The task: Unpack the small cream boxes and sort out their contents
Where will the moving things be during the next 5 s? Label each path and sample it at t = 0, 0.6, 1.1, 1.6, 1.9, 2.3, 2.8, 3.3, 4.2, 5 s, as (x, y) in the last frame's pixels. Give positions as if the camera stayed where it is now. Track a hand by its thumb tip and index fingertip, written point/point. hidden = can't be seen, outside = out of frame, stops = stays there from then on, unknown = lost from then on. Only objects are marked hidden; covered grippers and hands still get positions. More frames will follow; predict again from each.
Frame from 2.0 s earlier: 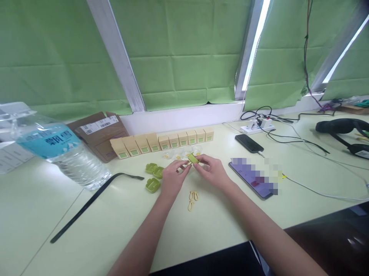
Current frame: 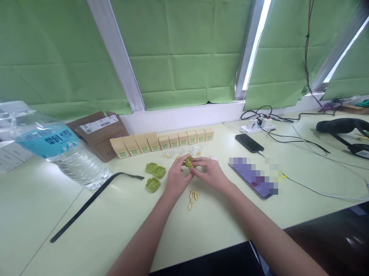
green plastic lid: (189, 163) (190, 164) (193, 164) (192, 164) (184, 160) (180, 159) (181, 161) (174, 151) (138, 173) (144, 174)
yellow loop strap: hidden hidden hidden hidden (199, 163) (191, 193) (193, 195) stops
left hand: (191, 170)/(191, 156) (190, 170)/(194, 157) (192, 171)/(197, 158) (192, 171)/(195, 158) (186, 167)/(185, 154) (183, 165)/(179, 153) (182, 169)/(181, 156) (180, 154)/(171, 149) (144, 175)/(136, 172) (147, 177)/(142, 174)
right hand: (191, 169)/(187, 166) (195, 165)/(190, 168) (196, 165)/(195, 165) (199, 162)/(198, 162) (200, 162)/(197, 161) (194, 188)/(189, 191) (195, 190)/(191, 192) (196, 175)/(193, 178) stops

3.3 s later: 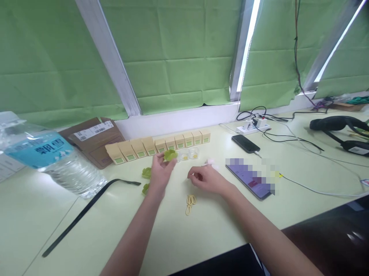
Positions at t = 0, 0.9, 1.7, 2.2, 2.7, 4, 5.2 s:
green plastic lid: (170, 156) (135, 179) (140, 180) stops
small cream box: (161, 145) (161, 145) (161, 145) (161, 145) (162, 144) (173, 134) (190, 159)
left hand: (176, 158)/(167, 154) (140, 181)/(133, 178) (144, 183)/(138, 180) (147, 168)/(143, 165) (163, 147)/(163, 139) (174, 141)/(173, 127) (186, 169)/(182, 158)
right hand: (193, 179)/(190, 182) (191, 177)/(187, 180) (191, 177)/(188, 180) (190, 180)/(185, 183) (190, 182)/(185, 184) (192, 172)/(188, 175) (190, 170)/(195, 151)

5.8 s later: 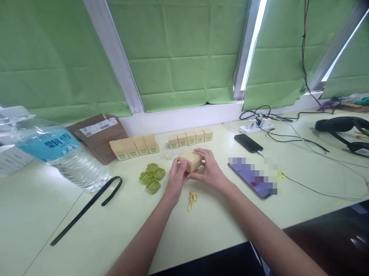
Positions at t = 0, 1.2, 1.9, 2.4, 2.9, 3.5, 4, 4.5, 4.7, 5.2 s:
small cream box: (191, 161) (195, 163) (195, 163) (195, 163) (195, 162) stops
left hand: (187, 161)/(188, 158) (188, 165)/(190, 156) (187, 166)/(189, 157) (185, 162)/(189, 158) (181, 161)/(187, 158) (176, 160)/(178, 157) (189, 165)/(191, 160) (183, 161)/(180, 154) (186, 162)/(185, 158) (187, 164)/(186, 164)
right hand: (188, 175)/(194, 151) (188, 176)/(192, 154) (189, 173)/(193, 155) (188, 175)/(192, 155) (188, 174)/(193, 155) (191, 168)/(199, 152) (193, 167)/(202, 153) (191, 170)/(198, 154) stops

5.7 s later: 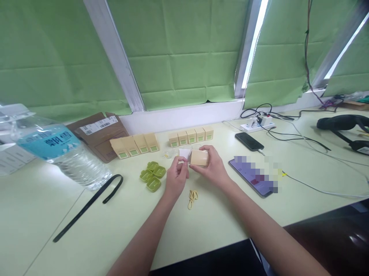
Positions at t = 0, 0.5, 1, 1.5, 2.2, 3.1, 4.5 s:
small cream box: (199, 158) (197, 159) (194, 160) (193, 160) (194, 158) (195, 159) (205, 151)
left hand: (187, 162)/(187, 164) (185, 161)/(185, 153) (186, 160)/(189, 162) (185, 158)/(188, 158) (182, 157)/(183, 159) (188, 160)/(185, 154) (189, 164)/(181, 153)
right hand: (192, 165)/(200, 150) (191, 167)/(197, 152) (192, 166)/(192, 156) (191, 167)/(190, 156) (193, 164)/(193, 154) (196, 162)/(196, 153) (206, 153)/(208, 146)

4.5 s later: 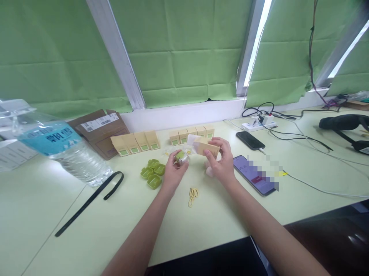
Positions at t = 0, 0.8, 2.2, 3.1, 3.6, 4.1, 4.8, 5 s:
small cream box: (206, 150) (205, 151) (202, 158) (162, 124) (162, 126) (162, 130) (163, 136) (163, 138)
clear container with green lid and yellow loop: (182, 157) (198, 168) hidden (196, 167) stops
left hand: (190, 162)/(182, 151) (199, 175)/(202, 164) (196, 165)/(189, 146) (161, 125)/(155, 124) (163, 123)/(155, 116) unknown
right hand: (207, 151)/(209, 144) (205, 152)/(208, 146) (215, 149)/(205, 150) (202, 155)/(197, 156) (202, 158)/(197, 156) stops

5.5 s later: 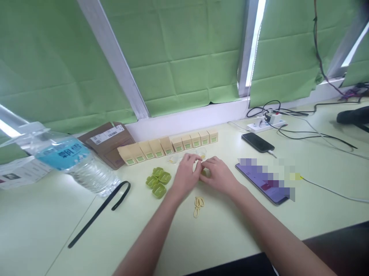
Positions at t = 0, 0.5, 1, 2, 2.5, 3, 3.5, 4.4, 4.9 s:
clear container with green lid and yellow loop: (202, 173) (198, 178) (197, 176) (191, 167) (198, 168) (197, 168) stops
left hand: (199, 162)/(202, 163) (195, 165)/(201, 167) (193, 165)/(199, 166) (189, 162)/(185, 163) (191, 163)/(190, 167) (191, 162)/(194, 169) (190, 163)/(194, 169) (189, 163)/(192, 171) (189, 163)/(191, 170)
right hand: (199, 173)/(200, 173) (197, 173)/(199, 174) (197, 168)/(199, 171) (195, 177)/(194, 161) (195, 177)/(193, 161) (194, 178)/(191, 161) stops

